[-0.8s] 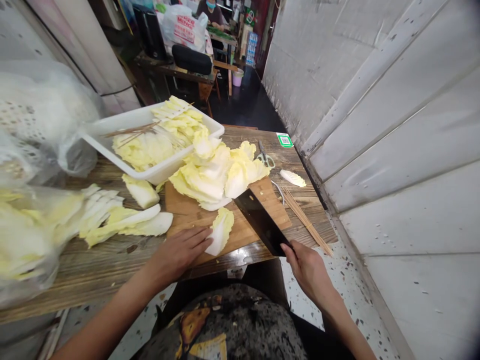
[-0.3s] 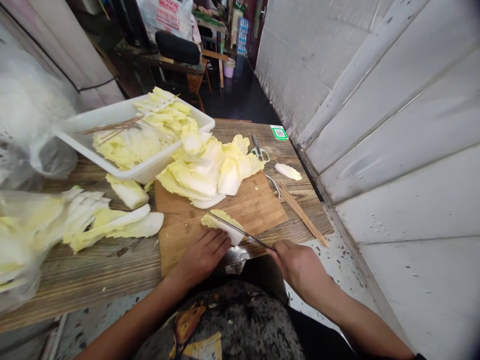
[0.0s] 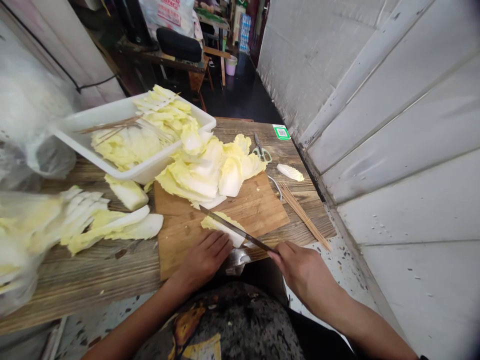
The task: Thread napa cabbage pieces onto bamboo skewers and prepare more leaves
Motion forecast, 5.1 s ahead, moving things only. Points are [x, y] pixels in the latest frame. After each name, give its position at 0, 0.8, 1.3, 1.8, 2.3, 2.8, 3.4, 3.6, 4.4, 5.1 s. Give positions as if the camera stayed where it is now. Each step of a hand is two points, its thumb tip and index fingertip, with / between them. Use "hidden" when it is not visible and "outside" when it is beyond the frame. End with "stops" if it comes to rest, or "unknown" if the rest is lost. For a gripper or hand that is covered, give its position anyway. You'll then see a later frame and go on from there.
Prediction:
cleaver with dark blade: [236, 230] [234, 231] [213, 229] [272, 212] [262, 225] [268, 224] [268, 223] [267, 223] [209, 234] [207, 236]
small napa cabbage leaf piece: [224, 227] [226, 224] [219, 221] [261, 199] [279, 190] stops
narrow napa cabbage strip: hidden hidden hidden [217, 233] [138, 217] [134, 214] hidden hidden [126, 219] [126, 219]
pale napa cabbage leaf: hidden hidden hidden hidden hidden hidden hidden [188, 173] [211, 234] [210, 230]
left hand: [224, 251]/[234, 244] [228, 248]/[236, 242] [222, 247]/[230, 245] [221, 250]/[231, 243] [137, 234]/[135, 218] [117, 225]/[129, 217] [195, 194]/[205, 194] [198, 196]/[206, 198] [206, 259]/[218, 249] [204, 257]/[217, 248]
right hand: [271, 252]/[275, 261] [264, 247]/[273, 254] [253, 251]/[250, 250] [294, 235]/[299, 242] [287, 249]/[291, 257] [287, 247]/[292, 255] [288, 244]/[290, 254] [288, 245]/[290, 256] [248, 252]/[258, 255] [241, 248]/[252, 249]

